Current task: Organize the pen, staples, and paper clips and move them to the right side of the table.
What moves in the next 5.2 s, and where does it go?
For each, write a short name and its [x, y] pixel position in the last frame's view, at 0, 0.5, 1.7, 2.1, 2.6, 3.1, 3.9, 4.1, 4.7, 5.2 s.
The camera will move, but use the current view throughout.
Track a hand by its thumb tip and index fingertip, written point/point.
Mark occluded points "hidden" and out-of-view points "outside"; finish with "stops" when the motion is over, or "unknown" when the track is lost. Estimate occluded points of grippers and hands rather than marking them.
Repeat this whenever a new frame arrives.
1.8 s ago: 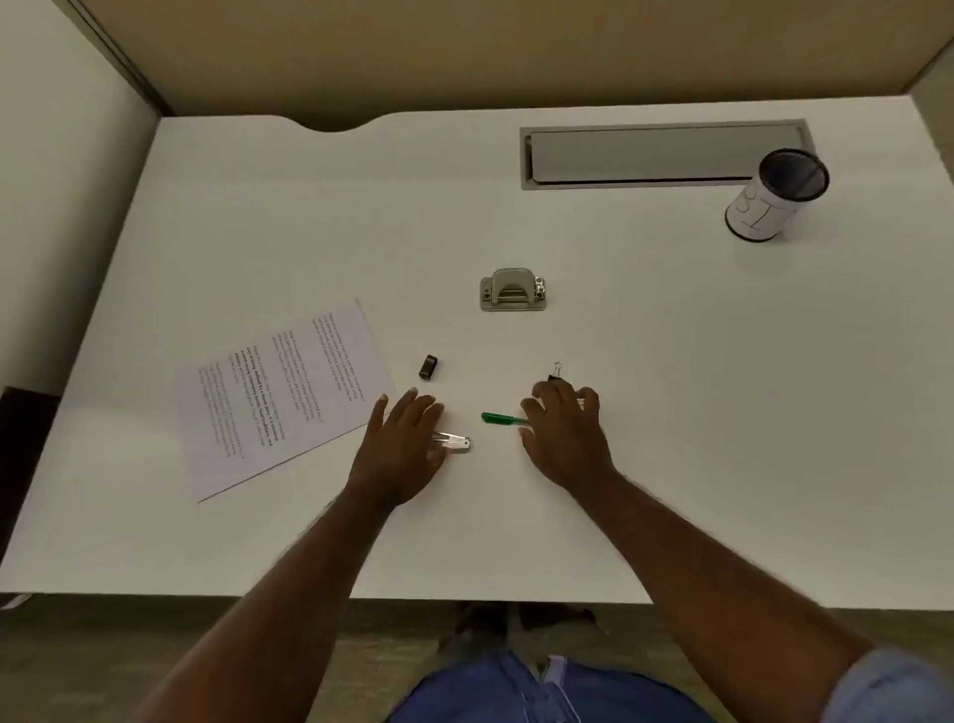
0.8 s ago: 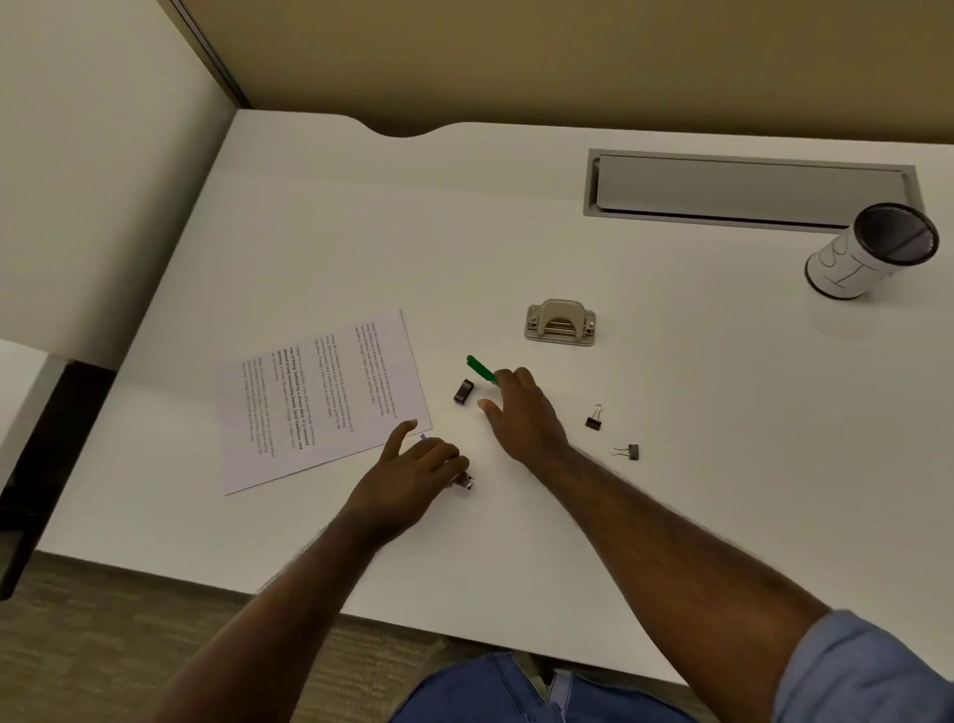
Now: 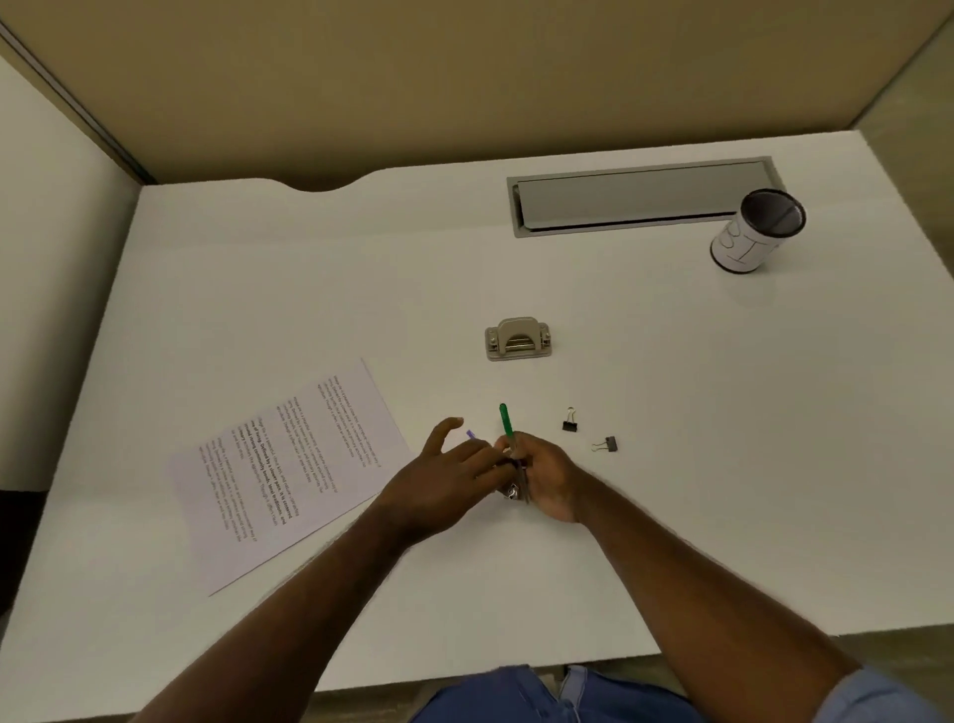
green pen: [508, 428] [582, 424] [744, 443] [751, 436] [783, 429] [834, 415] outside outside outside outside
small silver and blue stapler: [504, 474] [583, 479] [721, 467] [728, 462] [754, 455] [800, 445] [933, 375] [928, 369] stops
black binder clip: [569, 423] hidden [588, 420] [617, 433] [612, 432] [734, 423] [884, 366] [893, 368] [909, 371] [913, 382]
left hand: [470, 478]/[510, 467] [556, 477]/[591, 478] [590, 436]/[591, 421] [624, 457]/[620, 428] [623, 449]/[617, 436] [743, 435]/[751, 429] [913, 378]/[906, 376] [919, 377]/[912, 376] [934, 384]/[922, 371] [869, 379]/[877, 363]
right hand: [506, 451]/[495, 455] [578, 432]/[552, 442] [708, 451]/[700, 450] [718, 443]/[707, 445] [744, 436]/[740, 441] [788, 427]/[794, 427] [925, 375]/[933, 379] [922, 373]/[930, 375] [941, 370]/[943, 368] outside

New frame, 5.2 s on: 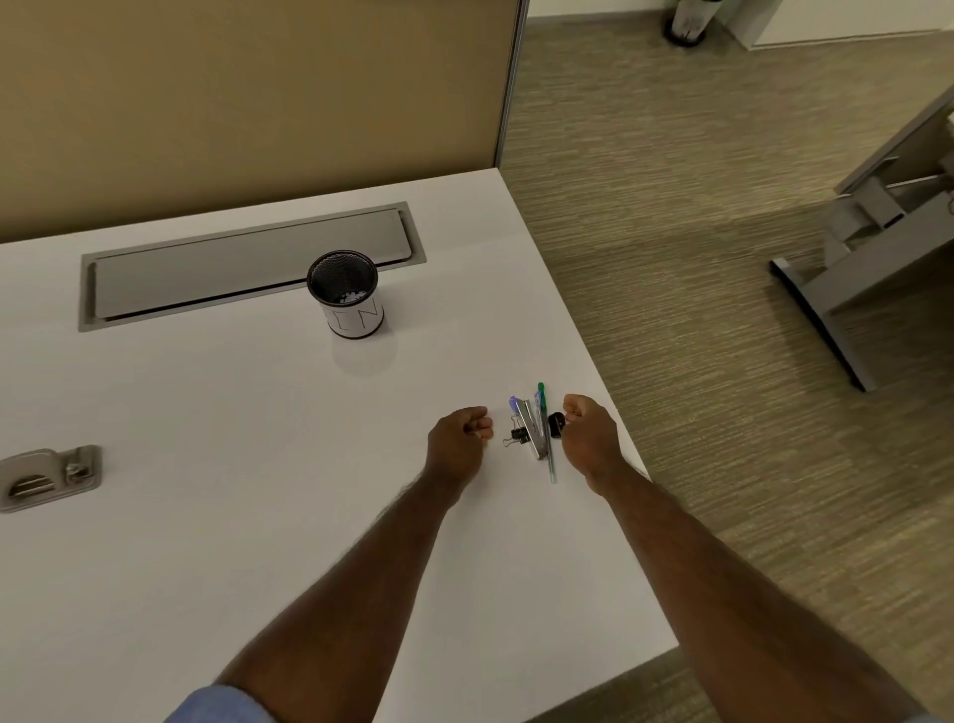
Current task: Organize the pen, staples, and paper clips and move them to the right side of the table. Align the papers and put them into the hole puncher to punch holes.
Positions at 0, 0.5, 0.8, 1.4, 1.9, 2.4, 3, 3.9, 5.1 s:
left hand: [467, 444]/[484, 420] [412, 446]/[432, 424] [315, 509]/[324, 478] outside outside outside outside outside outside
right hand: [576, 432]/[568, 403] [540, 426]/[529, 398] [406, 488]/[396, 456] [52, 630]/[34, 579] outside outside outside outside outside

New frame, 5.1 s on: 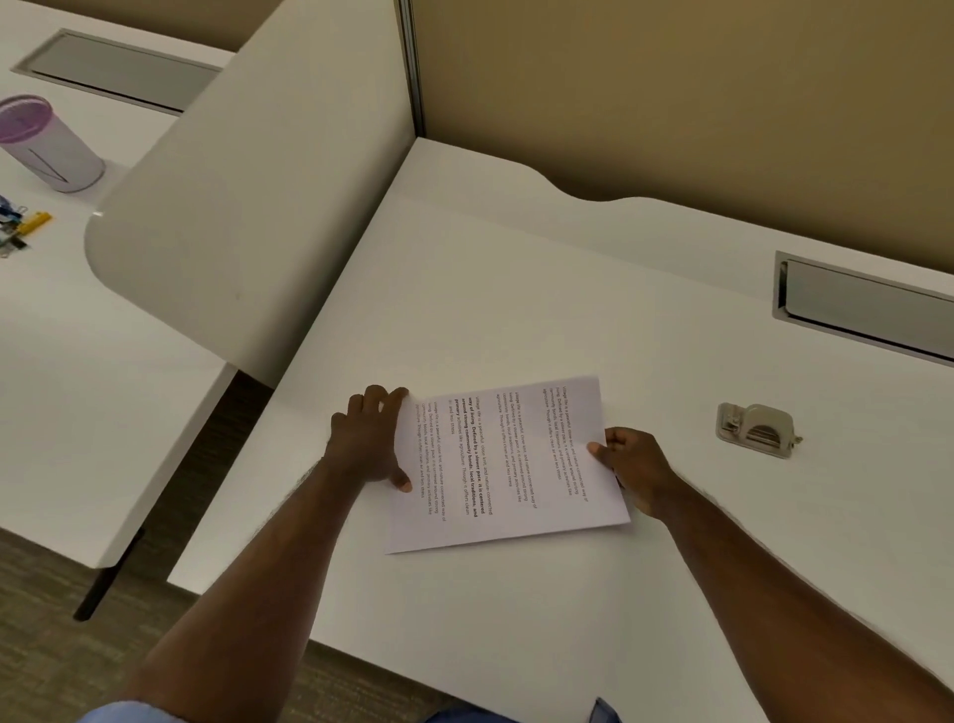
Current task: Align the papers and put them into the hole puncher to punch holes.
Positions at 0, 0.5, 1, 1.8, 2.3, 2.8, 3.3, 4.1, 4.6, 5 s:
printed paper sheets: [502, 461] [544, 465] [665, 512] [729, 510] [726, 498] stops
grey metal hole punch: [757, 429] [757, 429] [757, 429] [757, 429] [757, 429] [757, 429] [757, 429] [757, 429] [734, 423] [732, 425]
left hand: [416, 487]/[399, 390] [443, 421]/[449, 419] [582, 446]/[593, 450] [651, 440]/[656, 446] [647, 428]/[649, 431] [649, 428]/[650, 425] [653, 429]/[654, 423] [689, 509]/[677, 433] [657, 511]/[664, 428] [657, 512]/[663, 428]
right hand: [591, 447]/[588, 445] [643, 466]/[637, 461] [786, 541]/[776, 534] [863, 539]/[843, 533] [868, 531]/[870, 506] [864, 525]/[864, 506] [866, 527]/[868, 511] [822, 413]/[834, 410] [732, 357]/[749, 349] [727, 359]/[745, 349]

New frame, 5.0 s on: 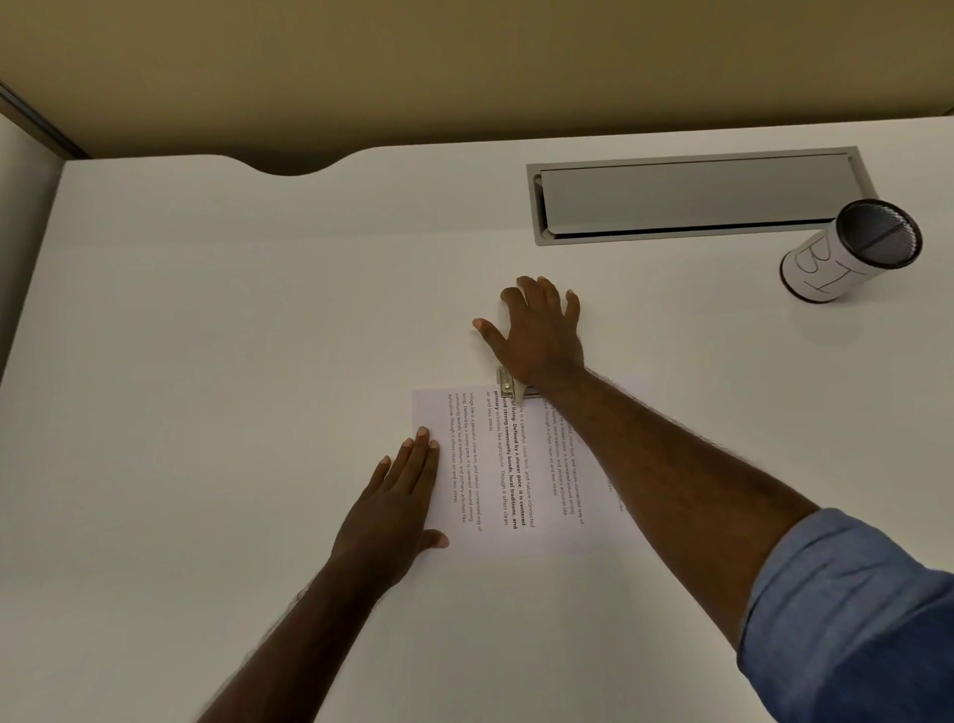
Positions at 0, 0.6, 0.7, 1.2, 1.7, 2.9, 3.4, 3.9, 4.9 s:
printed paper sheets: [534, 464] [534, 464] [534, 464] [534, 464] [534, 464] [542, 463] [546, 466] [546, 482] [527, 474]
grey metal hole punch: [528, 382] [528, 381] [528, 381] [530, 383] [529, 380] [541, 384] stops
left hand: [449, 526]/[421, 433] [450, 525]/[425, 434] [450, 524]/[425, 435] [451, 525]/[424, 435] [450, 527]/[424, 436] [450, 530]/[419, 438] [460, 524]/[426, 431] [460, 502]/[424, 427] [539, 396]/[528, 355]
right hand: [482, 320]/[509, 296] [481, 319]/[518, 275] [482, 319]/[520, 272] [477, 320]/[518, 273] [482, 319]/[510, 296] [647, 441]/[655, 443] [655, 477]/[652, 478] [660, 497]/[654, 498] [639, 486]/[631, 483]

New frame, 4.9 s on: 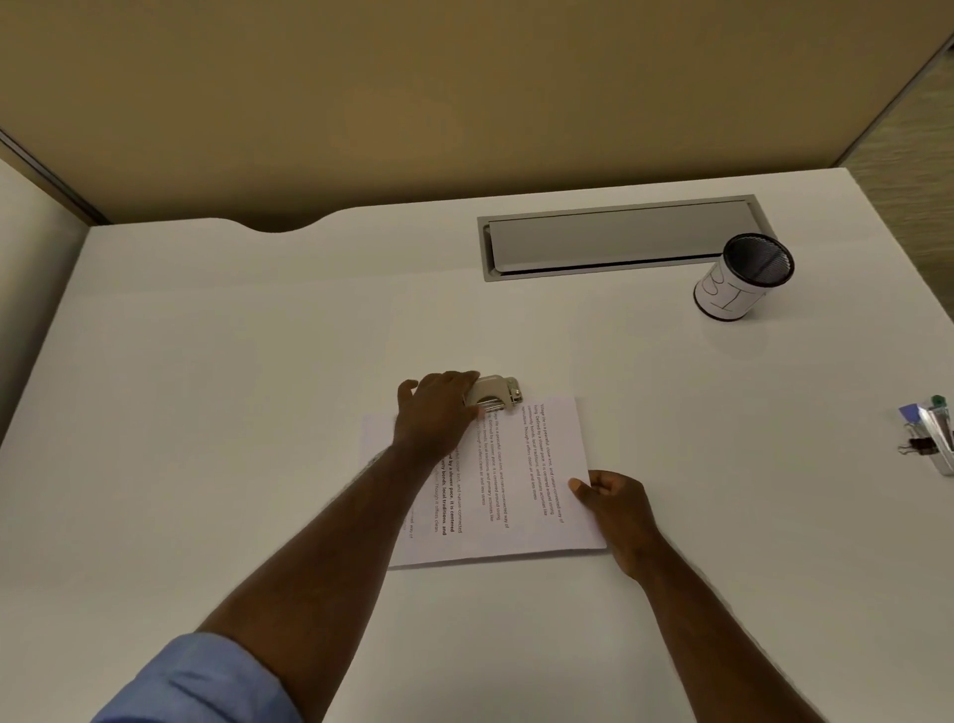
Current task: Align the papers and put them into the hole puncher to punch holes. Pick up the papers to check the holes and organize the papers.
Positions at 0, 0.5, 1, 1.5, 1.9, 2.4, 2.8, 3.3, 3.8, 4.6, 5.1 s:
printed paper sheets: [481, 482] [490, 484] [492, 492] [511, 511] [523, 509] [462, 500] [450, 525] [478, 556] [479, 543] [477, 517] [492, 463]
left hand: [481, 403]/[472, 369] [472, 387]/[473, 361] [472, 390]/[469, 363] [451, 396]/[440, 370] [472, 456]/[469, 446] [399, 492]/[414, 473] [378, 551]/[395, 528] [393, 576]/[410, 554] [401, 565]/[417, 537] [394, 549]/[412, 522] [392, 529]/[401, 516]
right hand: [573, 481]/[569, 481] [585, 485]/[579, 483] [589, 489]/[585, 487] [613, 500]/[606, 498] [612, 440]/[605, 438] [554, 427]/[543, 412] [536, 567]/[535, 546] [567, 565]/[565, 546] [574, 565]/[564, 528] [573, 544]/[559, 519] [607, 469]/[593, 471]

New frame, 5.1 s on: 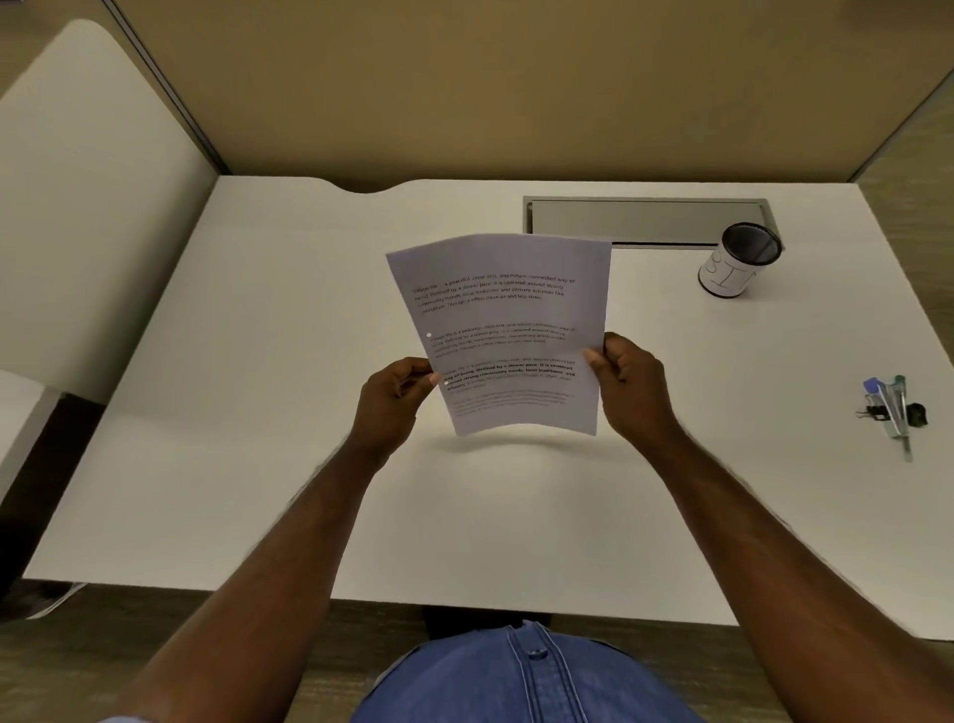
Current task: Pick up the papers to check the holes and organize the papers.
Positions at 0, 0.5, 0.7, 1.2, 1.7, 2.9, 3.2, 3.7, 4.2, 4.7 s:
printed paper sheets: [511, 337] [523, 335] [513, 346] [501, 347] [487, 364] [483, 390] [485, 377] [486, 378] [479, 315] [544, 288]
left hand: [437, 375]/[444, 367] [448, 375]/[453, 372] [436, 377]/[441, 371] [432, 385]/[434, 381] [418, 382]/[421, 378] [415, 388]/[413, 375] [413, 383]/[415, 373] [419, 390]/[424, 381] [400, 351]/[402, 336] [454, 371]/[463, 361]
right hand: [592, 352]/[582, 356] [593, 370]/[588, 366] [591, 376]/[588, 367] [572, 391]/[570, 384] [564, 397]/[563, 390] [546, 410]/[553, 393] [553, 395]/[555, 383] [553, 398]/[550, 388] [574, 314]/[564, 301] [624, 314]/[620, 303]

